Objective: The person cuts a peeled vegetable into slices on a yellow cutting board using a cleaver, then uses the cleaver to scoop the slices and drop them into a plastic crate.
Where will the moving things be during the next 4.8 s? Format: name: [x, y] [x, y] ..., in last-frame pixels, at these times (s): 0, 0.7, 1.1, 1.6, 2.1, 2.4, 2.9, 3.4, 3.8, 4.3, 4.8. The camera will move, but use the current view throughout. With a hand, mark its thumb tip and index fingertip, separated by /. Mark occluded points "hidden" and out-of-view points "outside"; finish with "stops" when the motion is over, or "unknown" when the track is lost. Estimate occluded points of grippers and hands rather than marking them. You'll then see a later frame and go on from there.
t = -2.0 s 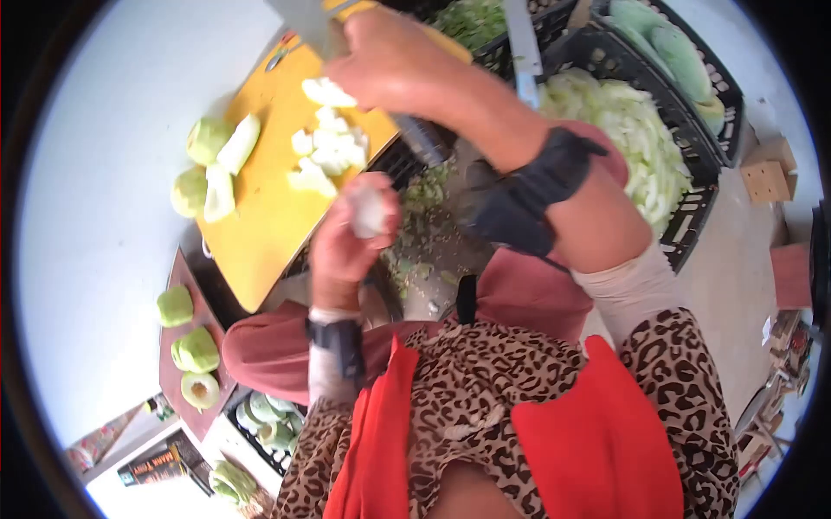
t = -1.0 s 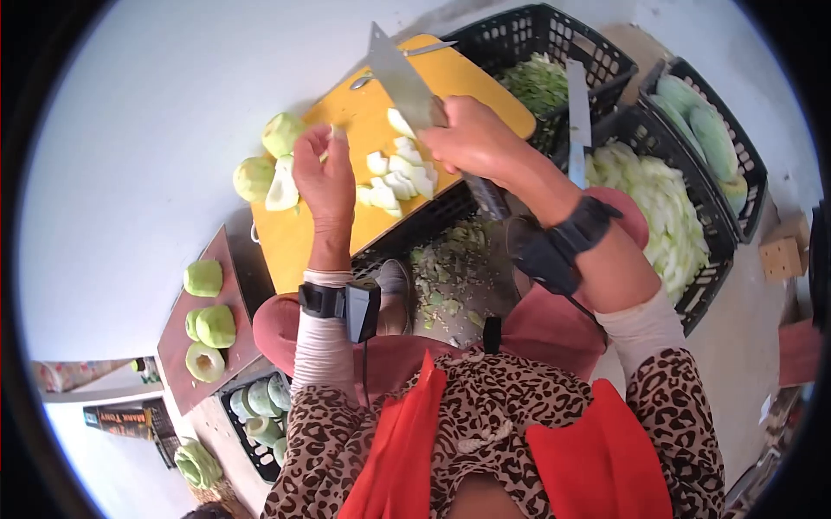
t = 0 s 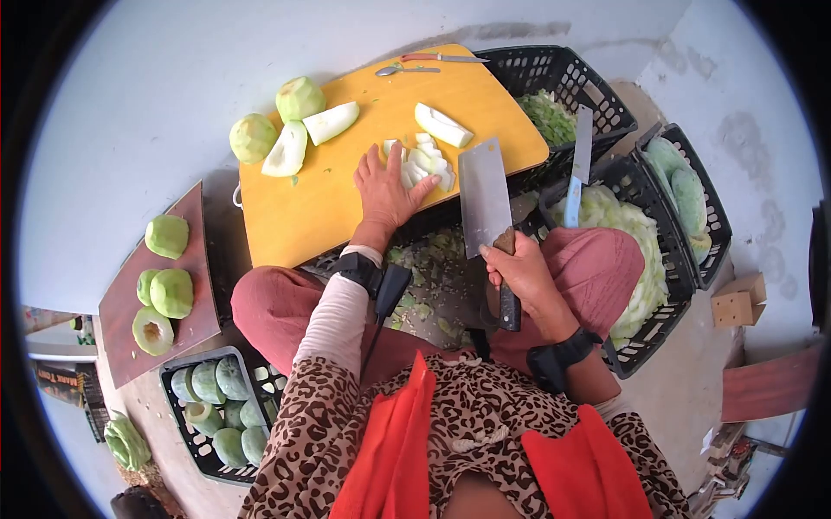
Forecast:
steel cleaver: [488, 213] [426, 190] [416, 183] [644, 185] [675, 277] [680, 271] [702, 282] [686, 233] [664, 212] [634, 228] [653, 256]
pile of pale vegetable slices: [422, 165] [411, 151] [403, 139] [648, 111] hidden hidden hidden hidden hidden hidden hidden
left hand: [435, 180]/[397, 145] [428, 163]/[398, 137] [420, 156]/[393, 130] [661, 147]/[632, 87] [678, 243]/[676, 216] [657, 256]/[696, 237] [633, 263]/[658, 253] [614, 203]/[617, 181] [654, 234]/[647, 229] [651, 282]/[662, 283] [662, 195]/[669, 181]
right hand: [483, 248]/[489, 249] [412, 227]/[420, 228] [395, 220]/[404, 218] [617, 210]/[622, 215] [657, 298]/[661, 307] [663, 294]/[662, 299] [683, 312]/[681, 314] [668, 288]/[694, 275] [649, 276]/[674, 260] [637, 310]/[656, 295] [645, 309]/[659, 298]

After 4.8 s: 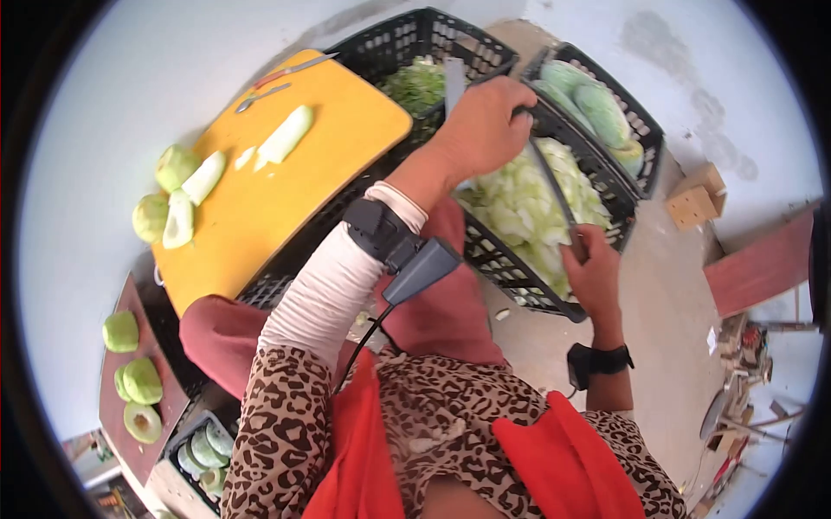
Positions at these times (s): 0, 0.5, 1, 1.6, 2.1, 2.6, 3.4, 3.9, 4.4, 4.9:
steel cleaver: [556, 188] [484, 93] [376, 132] [367, 146] [369, 150] [357, 166] [363, 158] [258, 189] [240, 189] [239, 190]
peeled gourd wedge: [286, 135] [286, 135] [286, 135] [286, 135] [286, 135] [286, 135] [288, 134] [256, 201] stops
few small vegetable slices: [248, 158] hidden hidden [255, 164] [257, 171] [330, 16] hidden hidden hidden hidden
left hand: [526, 118]/[532, 99] [263, 148]/[254, 135] [265, 163]/[255, 155] [257, 173]/[247, 172] [251, 170]/[249, 168] [300, 31]/[305, 19] [288, 154]/[275, 139] [254, 222]/[243, 206] [258, 210]/[249, 190] [261, 212]/[249, 185]
right hand: [565, 248]/[578, 231] [508, 142]/[508, 150] [388, 172]/[394, 171] [380, 196]/[387, 190] [380, 204]/[390, 196] [364, 211]/[377, 207] [374, 204]/[384, 193] [297, 216]/[299, 199] [280, 218]/[281, 201] [280, 213]/[281, 198]

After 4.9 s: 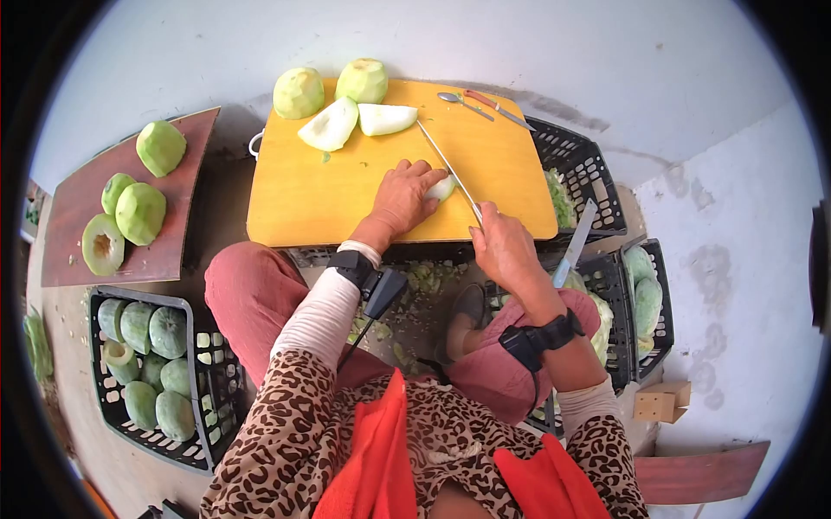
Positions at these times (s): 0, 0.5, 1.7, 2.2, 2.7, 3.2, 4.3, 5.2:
steel cleaver: [457, 179] [459, 173] [454, 170] [464, 183] [456, 175] [462, 188] [464, 193] [464, 196]
right hand: [476, 230]/[486, 221] [480, 222]/[492, 215] [470, 213]/[480, 204] [485, 229]/[497, 221] [477, 219]/[485, 213] [485, 238]/[496, 229] [486, 243]/[497, 234] [485, 244]/[498, 236]

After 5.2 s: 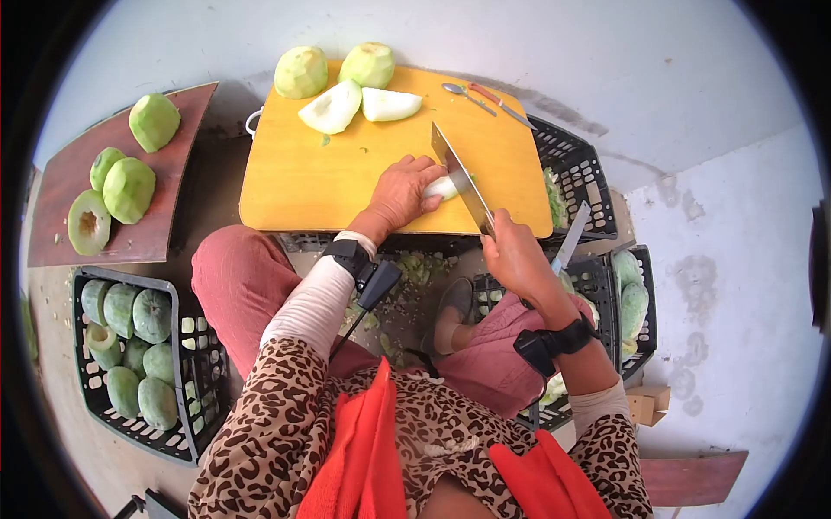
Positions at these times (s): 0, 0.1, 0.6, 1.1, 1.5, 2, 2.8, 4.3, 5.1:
steel cleaver: [469, 189] [468, 190] [462, 174] [462, 187] [464, 177] [460, 186] [467, 191] [465, 175] [465, 173]
right hand: [487, 239]/[500, 232] [487, 239]/[498, 232] [475, 218]/[486, 211] [481, 237]/[493, 230] [475, 218]/[486, 212] [481, 235]/[489, 228] [482, 237]/[495, 229] [475, 220]/[486, 210] [472, 215]/[483, 206]

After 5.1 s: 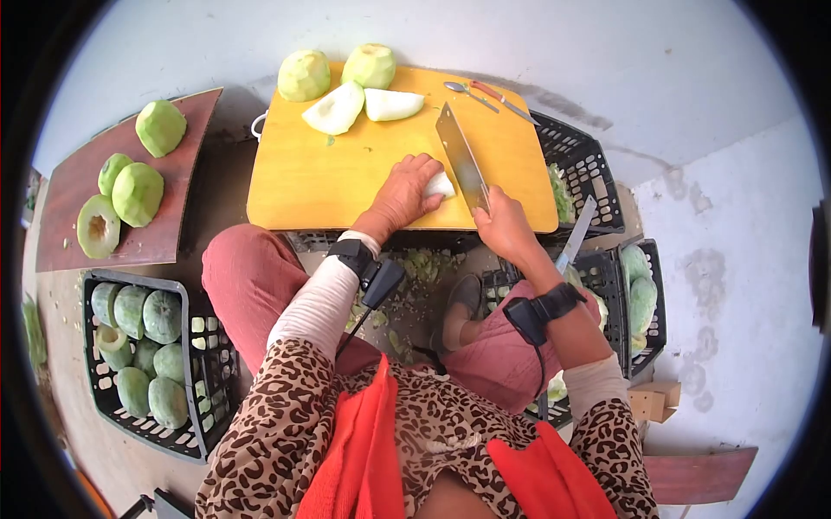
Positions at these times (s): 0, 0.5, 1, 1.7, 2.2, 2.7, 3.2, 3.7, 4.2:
steel cleaver: [467, 169] [453, 171] [465, 172] [461, 166] [454, 179] [461, 172] [441, 162] [455, 182] [444, 150]
right hand: [476, 210]/[487, 201] [470, 213]/[479, 205] [481, 212]/[493, 206] [471, 205]/[481, 197] [468, 222]/[480, 214] [475, 215]/[488, 208] [456, 205]/[465, 198] [471, 226]/[483, 218] [453, 188]/[464, 181]

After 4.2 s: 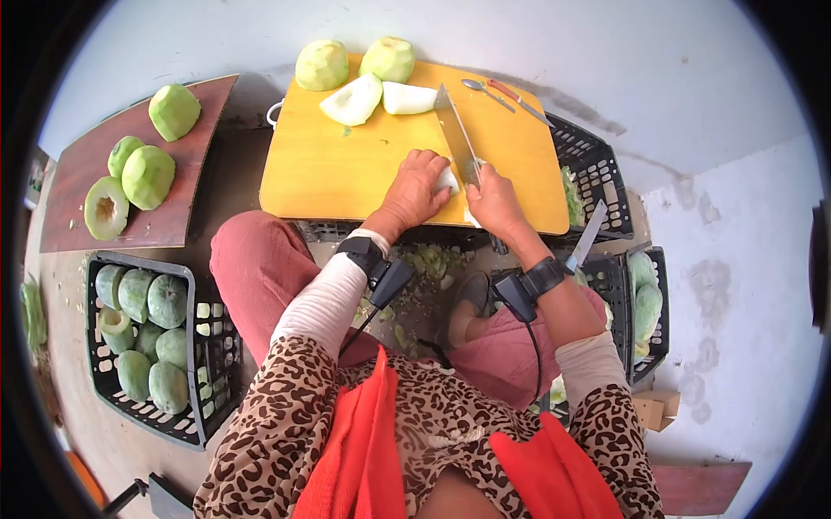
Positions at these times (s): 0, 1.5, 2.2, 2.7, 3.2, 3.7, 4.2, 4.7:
steel cleaver: [461, 147] [454, 166] [464, 177] [466, 154] [464, 177] [464, 156] [450, 168] [461, 169]
right hand: [469, 184]/[480, 179] [468, 211]/[478, 205] [481, 223]/[492, 218] [473, 191]/[486, 182] [482, 223]/[494, 214] [472, 200]/[485, 193] [466, 212]/[476, 205] [474, 214]/[490, 207]

